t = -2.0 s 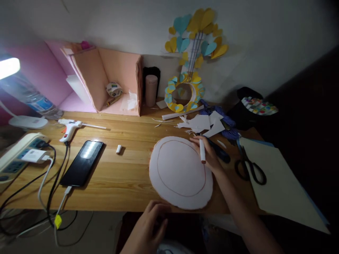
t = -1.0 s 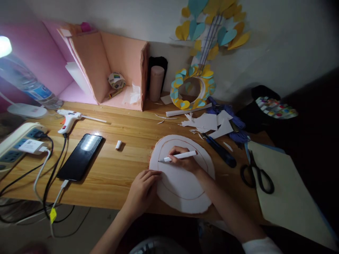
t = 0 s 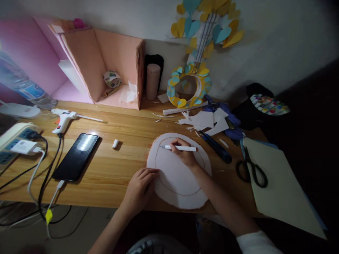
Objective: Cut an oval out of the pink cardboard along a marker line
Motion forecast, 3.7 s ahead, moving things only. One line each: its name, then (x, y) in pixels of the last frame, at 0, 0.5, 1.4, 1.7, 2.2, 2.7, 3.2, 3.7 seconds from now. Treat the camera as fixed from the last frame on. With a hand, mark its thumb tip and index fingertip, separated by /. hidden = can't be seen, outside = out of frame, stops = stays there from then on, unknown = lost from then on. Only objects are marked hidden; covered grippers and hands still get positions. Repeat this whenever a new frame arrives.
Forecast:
pale pink cardboard oval: (179, 171) (179, 171) (179, 171) (179, 171) (179, 171) (180, 170) (182, 167) (163, 171)
white marker pen: (180, 148) (184, 145) (190, 145) (203, 142) (187, 146) (198, 145) (219, 170) (207, 219)
left hand: (153, 180)/(161, 178) (153, 180)/(161, 177) (153, 180)/(161, 178) (153, 179)/(162, 177) (154, 179)/(161, 177) (148, 185)/(156, 180) (149, 178)/(149, 170) (151, 137)/(149, 133)
right hand: (171, 145)/(171, 148) (174, 141)/(174, 143) (182, 139)/(183, 142) (196, 133)/(192, 134) (175, 142)/(177, 141) (187, 138)/(185, 134) (212, 165)/(212, 158) (195, 202)/(189, 199)

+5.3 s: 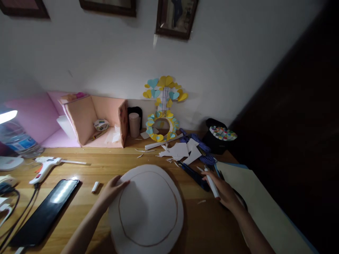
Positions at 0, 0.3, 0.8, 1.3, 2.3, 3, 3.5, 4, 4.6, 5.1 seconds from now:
pale pink cardboard oval: (147, 210) (153, 206) (153, 206) (153, 206) (153, 206) (148, 215) (146, 209) (149, 192) (148, 196) (145, 199)
white marker pen: hidden (216, 183) (218, 181) (219, 181) (215, 182) (193, 212) (194, 228) (200, 219) (199, 215) (219, 214)
paper guitar with yellow and blue hearts: (164, 110) (164, 110) (163, 109) (149, 100) (160, 108) stops
left hand: (129, 181)/(126, 179) (138, 155)/(135, 152) (153, 128)/(149, 128) (152, 125)/(149, 124) (150, 131)/(147, 130) (114, 226)/(113, 212) (112, 209)/(107, 195) (121, 206)/(125, 201) (121, 208)/(123, 202) (119, 208)/(120, 203)

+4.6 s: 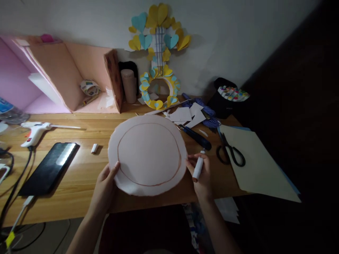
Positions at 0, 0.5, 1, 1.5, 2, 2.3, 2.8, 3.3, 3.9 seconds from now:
pale pink cardboard oval: (148, 155) (145, 158) (149, 164) stops
white marker pen: (199, 167) (220, 164) (196, 146) (195, 149) (197, 152) (196, 152) (198, 154) (201, 164) (205, 176)
left hand: (120, 164)/(123, 160) (119, 164)/(120, 161) (139, 176)/(138, 162) (150, 178)/(156, 168) stops
right hand: (186, 162)/(195, 158) (210, 155)/(204, 149) (178, 146)/(183, 150) (179, 145)/(185, 152) (179, 148)/(185, 154) (178, 149)/(185, 154) (179, 151)/(186, 156) unknown

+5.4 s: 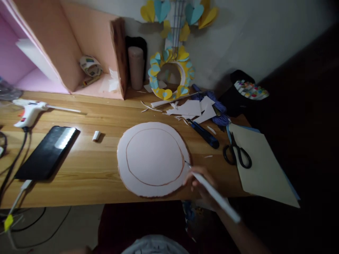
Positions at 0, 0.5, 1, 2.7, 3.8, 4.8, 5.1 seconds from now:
pale pink cardboard oval: (154, 159) (154, 159) (154, 159) (155, 165) (152, 166) stops
white marker pen: (215, 195) (167, 210) (205, 165) (218, 172) (158, 131) (155, 134) (155, 137)
right hand: (191, 183)/(187, 172) (159, 205)/(145, 202) (193, 156)/(195, 150) (206, 156)/(197, 149) (142, 130)/(150, 135) (137, 134)/(145, 138) (136, 137)/(144, 140)

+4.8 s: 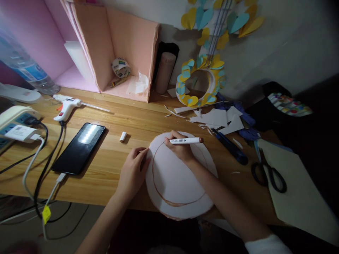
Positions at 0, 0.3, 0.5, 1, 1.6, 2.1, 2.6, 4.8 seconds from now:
pale pink cardboard oval: (181, 175) (181, 175) (181, 175) (181, 175) (181, 175) (181, 175) (181, 175) (180, 157)
white marker pen: (185, 141) (185, 144) (185, 141) (181, 147) (192, 137) (188, 143) (184, 148) (232, 162)
left hand: (148, 158)/(152, 150) (148, 158)/(152, 150) (149, 158)/(152, 150) (149, 158)/(152, 150) (149, 158)/(151, 150) (149, 158)/(151, 149) (149, 158)/(151, 150) (152, 182)/(153, 183)
right hand: (165, 139)/(173, 144) (164, 141)/(171, 145) (166, 139)/(174, 144) (160, 147)/(166, 149) (172, 135)/(178, 141) (168, 138)/(176, 143) (163, 144)/(170, 147) (216, 150)/(218, 147)

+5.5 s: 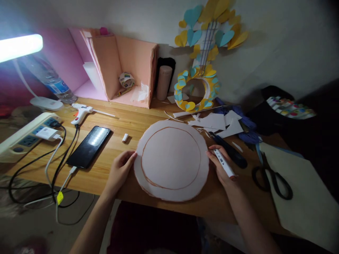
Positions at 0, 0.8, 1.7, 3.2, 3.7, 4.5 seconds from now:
pale pink cardboard oval: (171, 160) (172, 159) (168, 155) (179, 173) stops
white marker pen: (224, 164) (225, 162) (226, 163) (199, 138) (189, 138) (181, 145)
left hand: (138, 154)/(139, 155) (138, 155)/(139, 156) (135, 155)/(136, 156) (154, 162)/(159, 153) (148, 160)/(156, 152) (148, 160)/(154, 152)
right hand: (206, 152)/(210, 150) (207, 151)/(210, 149) (209, 149)/(210, 149) (179, 135)/(184, 138) (172, 134)/(178, 140) (160, 144)/(167, 146)

